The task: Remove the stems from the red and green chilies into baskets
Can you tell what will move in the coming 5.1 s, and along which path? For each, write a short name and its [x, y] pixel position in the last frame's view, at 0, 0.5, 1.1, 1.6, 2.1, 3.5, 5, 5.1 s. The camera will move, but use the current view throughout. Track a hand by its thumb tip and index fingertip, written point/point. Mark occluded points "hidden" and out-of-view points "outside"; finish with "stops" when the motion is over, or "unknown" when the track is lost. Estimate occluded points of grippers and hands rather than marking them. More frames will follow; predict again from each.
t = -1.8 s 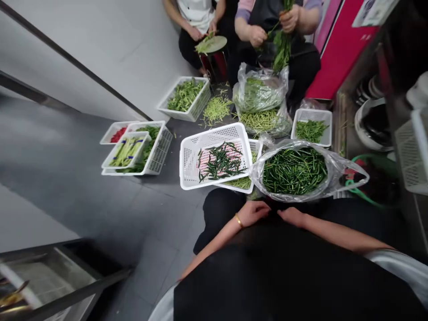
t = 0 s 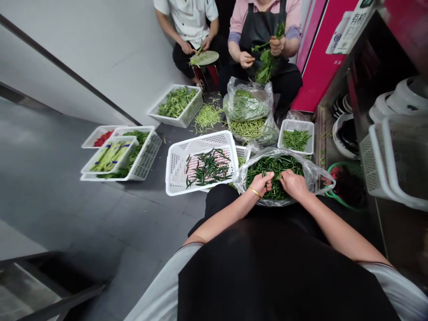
bunch of green chilies: [267, 185] [251, 178] [266, 184] [252, 179] [256, 183] [269, 179] [256, 190] [263, 187]
left hand: [276, 173]/[273, 176] [257, 168]/[256, 172] [276, 174]/[270, 180] [257, 168]/[257, 173] [263, 174]/[264, 173] [279, 183]/[277, 178] [267, 179]/[267, 181] [271, 176]/[270, 179]
right hand: [281, 178]/[282, 177] [292, 178]/[289, 169] [273, 187]/[276, 186] [285, 171]/[282, 169] [286, 173]/[286, 170] [279, 180]/[276, 184] [274, 180]/[277, 182] [272, 186]/[273, 188]

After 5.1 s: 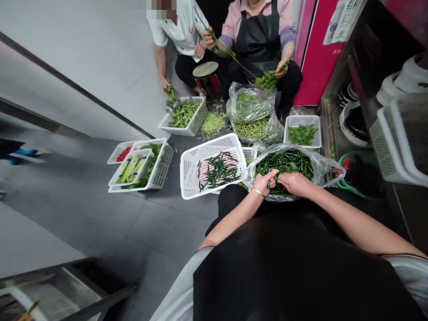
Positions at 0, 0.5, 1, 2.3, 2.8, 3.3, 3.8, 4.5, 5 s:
bunch of green chilies: [272, 182] [254, 179] [257, 185] [272, 187] [260, 184] [260, 189] [268, 183] [268, 184] [258, 183]
left hand: [279, 170]/[278, 174] [262, 176]/[263, 173] [267, 175]/[267, 177] [279, 177]/[276, 180] [268, 175]/[268, 178] [271, 176]/[263, 182] [280, 181]/[279, 180] [276, 175]/[277, 175] [263, 173]/[262, 175]
right hand: [281, 180]/[282, 183] [285, 173]/[285, 171] [284, 171]/[285, 174] [280, 187]/[283, 187] [299, 168]/[305, 168] [304, 161]/[304, 165] [282, 167]/[287, 174] [281, 180]/[283, 180] [273, 169]/[275, 165]

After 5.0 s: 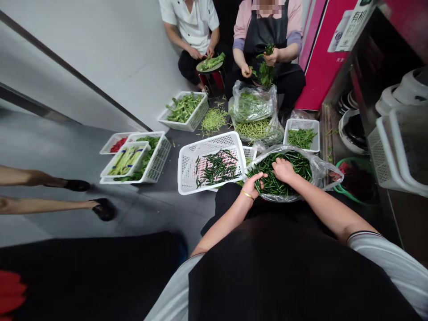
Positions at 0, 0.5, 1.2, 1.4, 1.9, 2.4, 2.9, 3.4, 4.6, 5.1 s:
bunch of green chilies: [258, 183] [263, 186] [268, 187] [265, 192] [258, 193] [265, 191] [247, 184] [266, 188] [269, 191] [257, 175]
left hand: [264, 173]/[263, 175] [271, 176]/[270, 176] [276, 179]/[272, 178] [278, 189]/[272, 186] [269, 186]/[266, 185] [274, 181]/[271, 182] [255, 177]/[252, 177] [274, 181]/[272, 180] [279, 184]/[276, 180] [270, 174]/[263, 171]
right hand: [274, 170]/[275, 167] [282, 167]/[287, 169] [273, 173]/[278, 177] [271, 180]/[278, 186] [269, 171]/[273, 167] [273, 192]/[277, 198] [260, 171]/[260, 169] [286, 168]/[284, 169] [278, 173]/[277, 173] [292, 170]/[291, 168]

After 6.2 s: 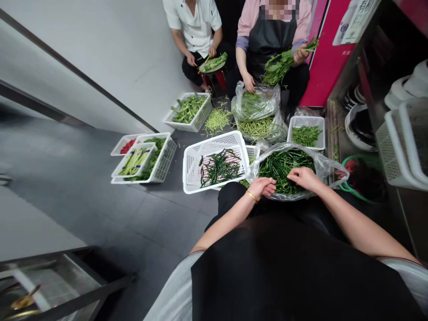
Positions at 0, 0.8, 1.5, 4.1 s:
bunch of green chilies: hidden [250, 175] [261, 175] [243, 224]
left hand: [275, 177]/[275, 183] [250, 167]/[256, 174] [267, 168]/[269, 174] [255, 214]/[255, 217]
right hand: [287, 176]/[289, 180] [277, 177]/[280, 172] [269, 179]/[273, 185] unknown

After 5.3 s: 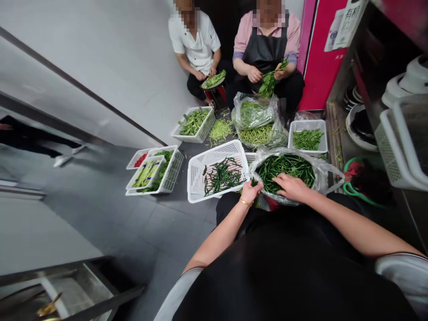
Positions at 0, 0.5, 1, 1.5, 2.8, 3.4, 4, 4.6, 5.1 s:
bunch of green chilies: hidden [249, 192] [246, 193] [244, 185] [269, 191] [267, 184] [264, 202] [250, 188] [257, 194]
right hand: [279, 188]/[274, 177] [272, 196]/[259, 188] [269, 184]/[262, 183] [292, 163]/[286, 156] [290, 175]/[292, 171] [274, 176]/[276, 175] [268, 214]/[272, 216] [283, 164]/[283, 165] [294, 171]/[295, 168]

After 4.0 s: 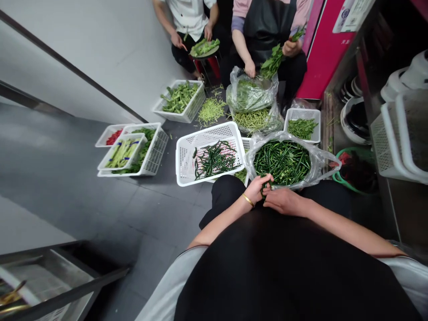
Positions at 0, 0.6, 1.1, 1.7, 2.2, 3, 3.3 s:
bunch of green chilies: [265, 187] [252, 173] [258, 180] [258, 170] [270, 169] [258, 185] [257, 185]
left hand: [270, 174]/[269, 180] [264, 167]/[264, 164] [268, 173]/[268, 176] [268, 158]/[265, 162] [283, 173]/[276, 171] [265, 172]/[265, 175] [263, 174]/[262, 172]
right hand: [269, 199]/[272, 201] [286, 151]/[286, 151] [293, 159]/[295, 157] [295, 158]/[295, 161] [284, 161]/[288, 165] [277, 164]/[276, 165] [284, 162]/[285, 161]

